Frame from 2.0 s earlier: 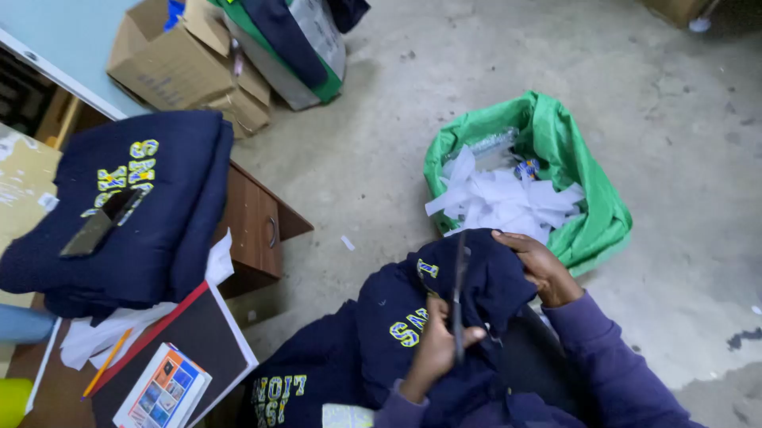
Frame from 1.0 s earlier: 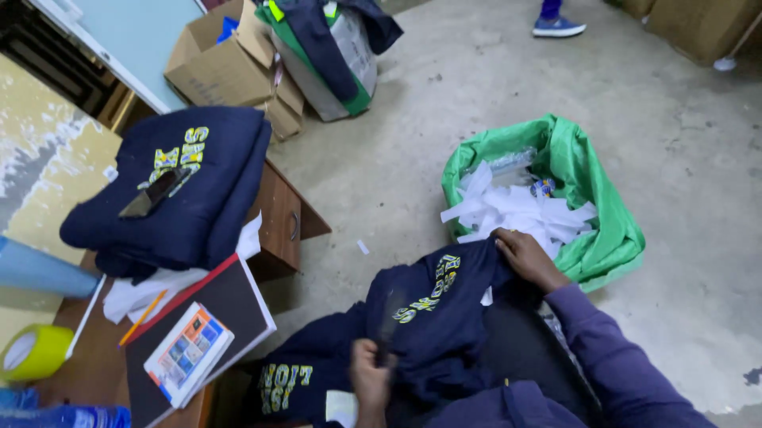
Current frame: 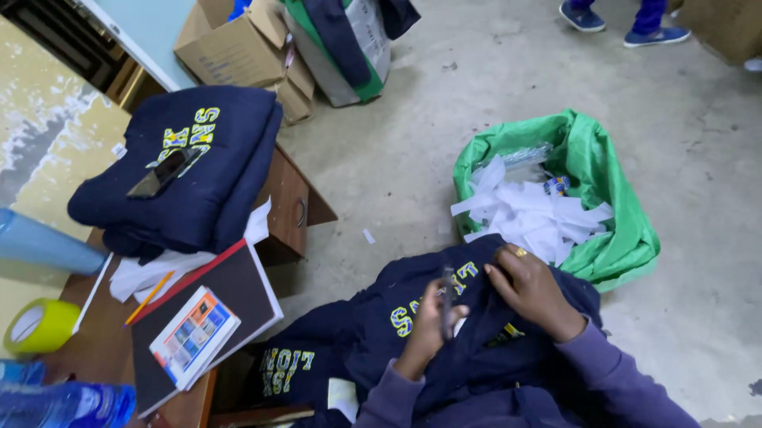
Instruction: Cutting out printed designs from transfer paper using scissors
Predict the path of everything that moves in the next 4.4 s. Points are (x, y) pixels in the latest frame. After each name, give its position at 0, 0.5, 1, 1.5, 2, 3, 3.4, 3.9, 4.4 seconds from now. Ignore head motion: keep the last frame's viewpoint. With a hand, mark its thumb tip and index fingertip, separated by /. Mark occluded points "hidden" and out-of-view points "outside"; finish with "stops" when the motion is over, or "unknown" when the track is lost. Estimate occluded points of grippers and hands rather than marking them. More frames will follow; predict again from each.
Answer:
black-handled scissors: (446, 303) (376, 265) (427, 277) (392, 247) (390, 262) (410, 269) (420, 267) (421, 269) (398, 279)
navy ISK LIONS sweatshirt with white backing: (446, 303) (455, 292) (466, 279) (446, 289) (389, 277) (442, 281) (456, 283) (460, 282) (454, 298)
left hand: (466, 309)/(455, 284) (418, 288)/(399, 269) (466, 317)/(449, 289) (411, 272)/(397, 255) (418, 271)/(401, 257) (428, 295)/(417, 276) (430, 295)/(417, 274) (427, 303)/(413, 276) (405, 305)/(396, 282)
right hand: (488, 267)/(501, 273) (473, 329)/(486, 341) (497, 289)/(494, 269) (485, 297)/(486, 302) (412, 226)/(412, 219) (433, 307)/(438, 311) (435, 293)/(431, 298) (439, 281)/(433, 281) (499, 281)/(468, 278)

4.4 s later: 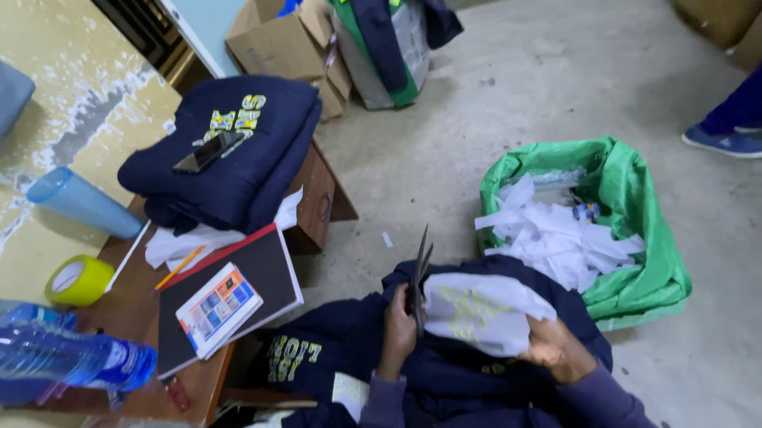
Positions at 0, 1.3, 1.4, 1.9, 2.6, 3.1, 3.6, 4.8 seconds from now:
black-handled scissors: (418, 283) (383, 303) (404, 311) (376, 303) (385, 328) (403, 324) (389, 302) (382, 288)
navy ISK LIONS sweatshirt with white backing: (474, 309) (452, 297) (462, 302) (453, 325) (455, 332) (467, 329) (455, 315) (450, 321)
left hand: (422, 310)/(416, 285) (410, 340)/(409, 311) (422, 378)/(429, 362) (407, 320)/(393, 305) (415, 319)/(399, 305) (436, 335)/(420, 312) (415, 316)/(400, 301) (412, 304)/(403, 296)
right hand: (524, 297)/(492, 290) (500, 279)/(504, 267) (513, 263)/(513, 277) (484, 322)/(478, 282) (499, 316)/(481, 289) (478, 286)/(467, 287) (479, 278)/(468, 274) (488, 281)/(474, 280)

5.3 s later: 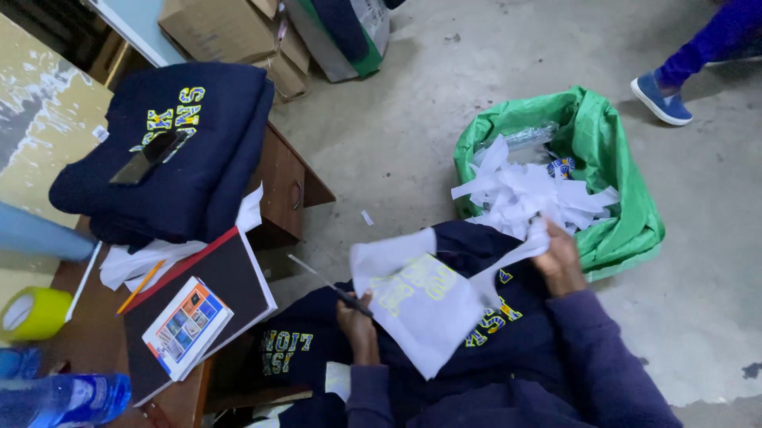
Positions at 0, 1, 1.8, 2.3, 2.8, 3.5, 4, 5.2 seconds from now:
black-handled scissors: (341, 294) (371, 292) (374, 246) (380, 239) (397, 242) (361, 226) (434, 223) (403, 277)
navy ISK LIONS sweatshirt with white backing: (417, 295) (433, 291) (450, 276) (458, 283) (466, 283) (484, 254) (503, 242) (465, 247)
white backing paper strip: (514, 256) (546, 185) hidden hidden hidden hidden hidden hidden
white backing paper strip: hidden hidden hidden hidden (424, 295) (396, 262) (481, 272) hidden
left hand: (370, 291)/(357, 294) (397, 293)/(381, 281) (406, 262)/(387, 249) (411, 256)/(396, 248) (388, 256)/(385, 249) (410, 251)/(393, 241) (462, 247)/(445, 230) (435, 294)/(436, 298)
right hand: (539, 224)/(534, 218) (525, 206)/(520, 206) (472, 259)/(468, 264) (470, 268)/(464, 261) (490, 254)/(487, 251) (493, 267)/(487, 245) (478, 277)/(479, 284) (480, 299)/(465, 284)

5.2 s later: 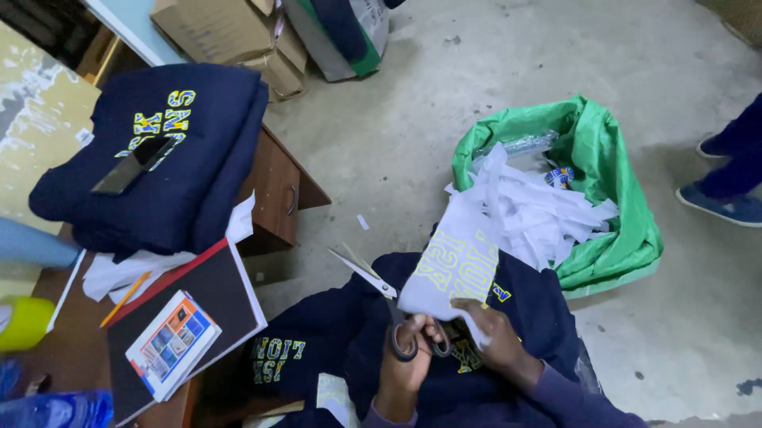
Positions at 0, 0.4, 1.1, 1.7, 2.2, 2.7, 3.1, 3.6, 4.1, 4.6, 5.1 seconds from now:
black-handled scissors: (391, 297) (437, 365) (435, 370) (424, 367) (405, 337) (356, 278) (418, 221) (355, 243) (338, 299) (382, 345) (407, 309)
navy ISK LIONS sweatshirt with white backing: (455, 267) (460, 273) (447, 289) (439, 291) (441, 293) (420, 310) (437, 296) (423, 288) (426, 301) (471, 312) (498, 328)
white backing paper offcut: hidden hidden hidden hidden (435, 353) (461, 315) (515, 237) hidden hidden hidden hidden
left hand: (422, 317)/(423, 320) (445, 408)/(445, 376) (434, 415)/(433, 382) (435, 402)/(438, 390) (422, 372)/(428, 359) (375, 295)/(365, 292) (433, 251)/(418, 230) (390, 250)/(379, 245) (383, 308)/(379, 300) (416, 356)/(404, 340) (441, 344)/(428, 320)
right hand: (469, 321)/(453, 305) (491, 297)/(487, 288) (459, 336)/(457, 309) (437, 368)/(431, 342) (436, 375)/(422, 348) (452, 333)/(441, 328) (527, 225)/(524, 235) (481, 300)/(471, 308) (451, 311)/(444, 302) (515, 292)/(513, 267) (450, 364)/(446, 327)

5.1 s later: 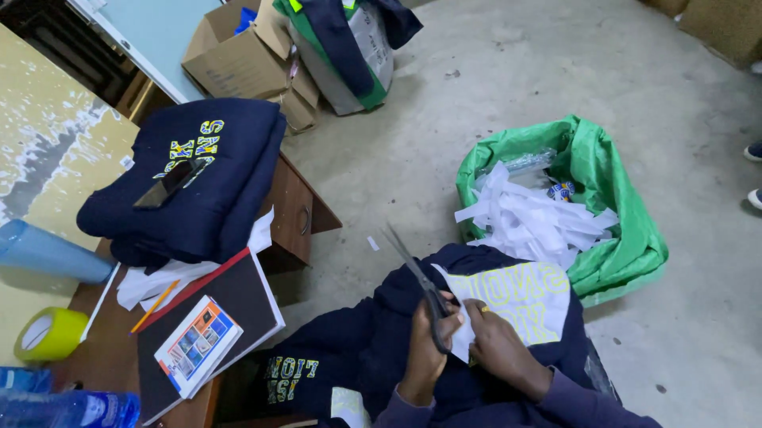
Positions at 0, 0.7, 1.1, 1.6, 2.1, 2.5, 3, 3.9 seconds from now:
black-handled scissors: (426, 285) (472, 379) (459, 378) (463, 355) (466, 349) (464, 341) (461, 339) (424, 274)
navy ISK LIONS sweatshirt with white backing: (512, 303) (519, 304) (511, 312) (505, 320) (508, 319) (514, 324) (518, 330) (494, 317)
white backing paper offcut: hidden hidden hidden (510, 285) (503, 296) (493, 314) (486, 331) (522, 217)
left hand: (459, 315)/(447, 296) (456, 427)/(454, 423) (451, 424)/(453, 412) (461, 402)/(451, 390) (467, 393)/(455, 388) (466, 382)/(455, 378) (462, 377)/(458, 375) (443, 295)/(425, 280)
right hand: (469, 343)/(463, 307) (511, 293)/(502, 287) (512, 303)/(502, 298) (500, 310)/(499, 312) (491, 325)/(487, 309) (481, 339)/(483, 314) (474, 350)/(471, 336) (526, 217)/(522, 224)

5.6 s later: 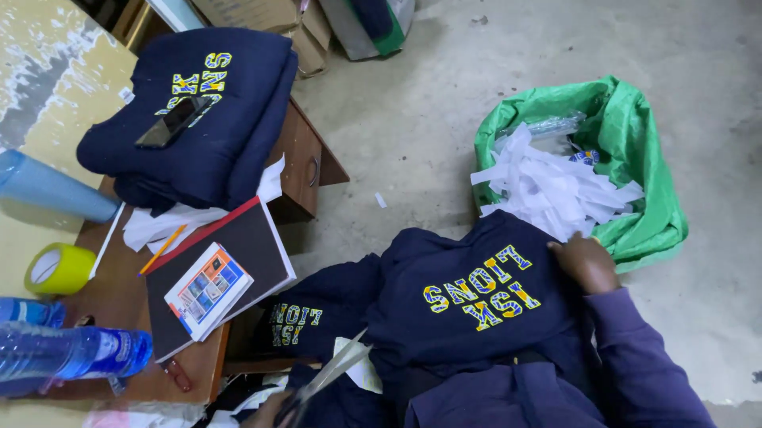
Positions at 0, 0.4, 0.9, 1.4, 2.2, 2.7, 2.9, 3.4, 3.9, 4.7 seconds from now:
black-handled scissors: hidden (488, 284) (424, 229) (467, 245) (454, 210) (457, 233) (478, 250) (480, 263) (433, 228) (423, 256)
navy ISK LIONS sweatshirt with white backing: (482, 295) (469, 295) (471, 275) (489, 268) (518, 273) (509, 270) (507, 267) (507, 267) (486, 292) (494, 282)
right hand: (546, 243)/(570, 245) (545, 237)/(543, 239) (502, 307)/(517, 242) (528, 245)/(548, 256) (562, 300)/(573, 302) (494, 277)/(502, 311) (505, 277)/(508, 293) (530, 291)/(516, 285) (537, 237)/(546, 246) (578, 167)/(579, 172)

